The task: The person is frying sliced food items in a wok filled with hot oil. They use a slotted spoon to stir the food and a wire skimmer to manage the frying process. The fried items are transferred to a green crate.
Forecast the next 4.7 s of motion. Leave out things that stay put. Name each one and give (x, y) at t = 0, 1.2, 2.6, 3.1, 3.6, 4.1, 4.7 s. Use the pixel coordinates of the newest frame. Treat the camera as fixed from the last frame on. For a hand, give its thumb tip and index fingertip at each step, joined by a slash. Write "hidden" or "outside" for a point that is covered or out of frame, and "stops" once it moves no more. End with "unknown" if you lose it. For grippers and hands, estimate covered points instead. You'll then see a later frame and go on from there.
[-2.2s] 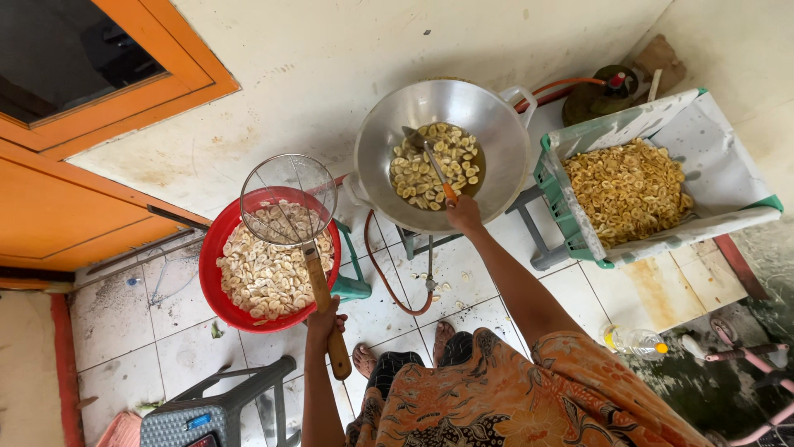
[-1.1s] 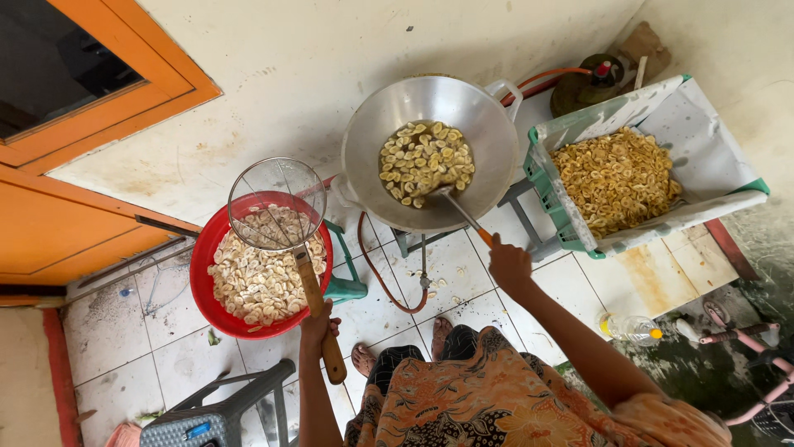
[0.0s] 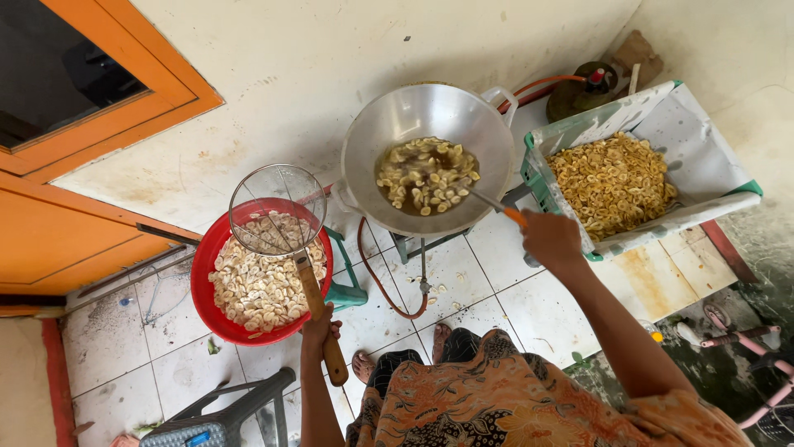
metal spatula with orange handle: (488, 201) (485, 217) (485, 224) (456, 220) (450, 187) (486, 233) (431, 198)
right hand: (524, 235)/(524, 222) (518, 250)/(515, 229) (530, 265)/(524, 244) (479, 262)/(480, 243) (478, 223)/(480, 219) (526, 270)/(519, 251) (448, 227)/(451, 212)

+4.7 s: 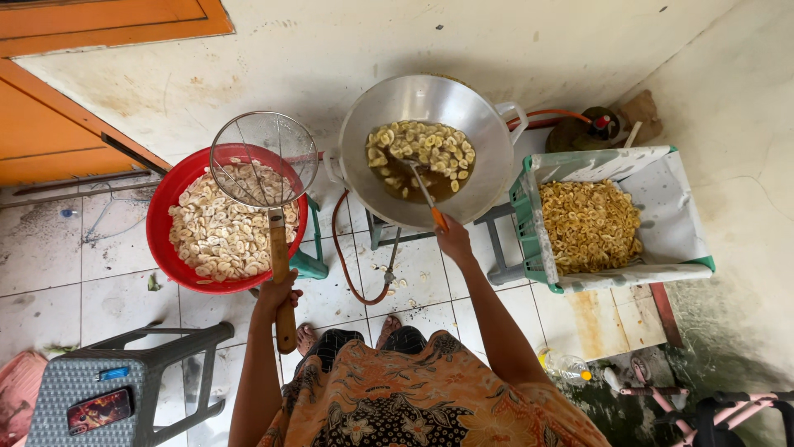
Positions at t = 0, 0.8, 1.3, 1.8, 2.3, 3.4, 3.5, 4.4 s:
metal spatula with orange handle: (424, 192) (479, 232) (444, 200) (473, 195) (456, 211) (480, 225) (469, 217) (488, 204)
right hand: (433, 225)/(439, 212) (495, 270)/(495, 245) (450, 237)/(458, 223) (503, 238)/(501, 217) (468, 254)/(472, 235) (502, 265)/(499, 244) (487, 258)/(489, 239) (524, 238)/(516, 215)

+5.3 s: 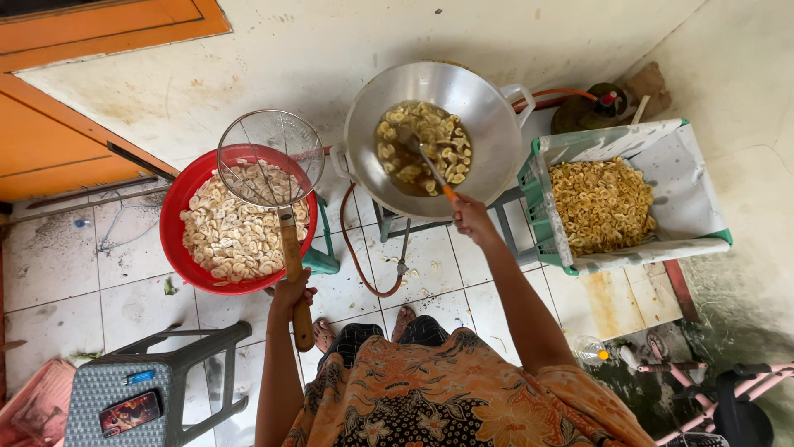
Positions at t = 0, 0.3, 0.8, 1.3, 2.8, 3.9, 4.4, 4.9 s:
metal spatula with orange handle: (432, 168) (466, 169) (448, 211) (430, 158) (444, 138) (421, 167) (421, 189) (429, 199)
right hand: (457, 198)/(456, 194) (497, 209)/(500, 195) (470, 251)/(468, 231) (446, 201)/(452, 189) (460, 173)/(457, 171) (445, 201)/(442, 198) (444, 225)/(441, 220) (452, 239)/(450, 232)

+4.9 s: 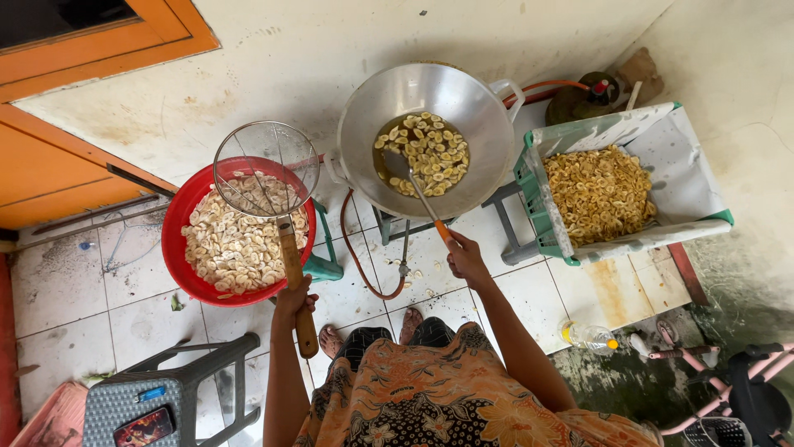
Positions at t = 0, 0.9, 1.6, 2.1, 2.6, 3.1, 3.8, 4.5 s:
metal spatula with orange handle: (423, 199) (434, 203) (427, 201) (415, 197) (414, 200) (417, 200) (434, 193) (467, 187)
right hand: (449, 238)/(446, 230) (458, 243)/(455, 238) (451, 242)/(448, 235) (441, 233)/(438, 228) (442, 234)/(438, 229) (443, 236)/(440, 232) (459, 229)/(454, 226) (486, 223)/(483, 220)

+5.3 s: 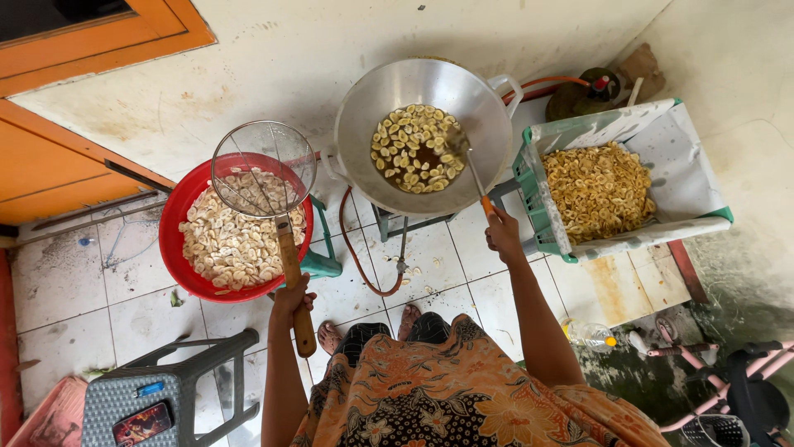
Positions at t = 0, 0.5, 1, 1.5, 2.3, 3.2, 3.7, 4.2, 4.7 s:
metal spatula with orange handle: (474, 174) (462, 165) (436, 189) (424, 182) (422, 201) (424, 195) (413, 189) (410, 190) (412, 183)
right hand: (492, 210)/(490, 207) (476, 203)/(475, 198) (461, 221)/(457, 217) (451, 216)/(447, 212) (451, 235)/(447, 231) (452, 229)/(447, 226) (441, 221)/(437, 217) stops

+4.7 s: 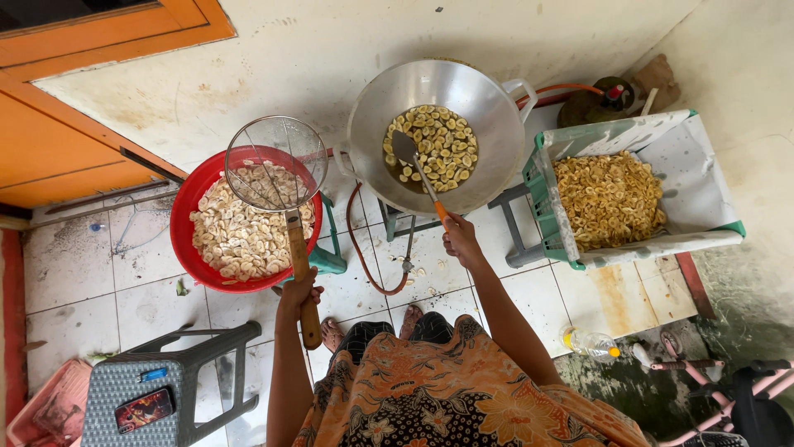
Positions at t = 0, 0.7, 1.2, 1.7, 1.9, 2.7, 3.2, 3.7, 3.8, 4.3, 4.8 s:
metal spatula with orange handle: (424, 181) (415, 180) (420, 185) (429, 182) (442, 185) (461, 149) (469, 185) (454, 180) (451, 172) (449, 120) (422, 142)
right hand: (446, 216)/(443, 212) (441, 214)/(437, 211) (444, 219)/(440, 214) (446, 219)/(449, 211) (463, 226)/(462, 218) (473, 186)/(477, 172) (495, 223)/(494, 205) (472, 218)/(473, 204) (469, 212)/(471, 198) (460, 160)/(466, 147) (434, 174)/(439, 160)

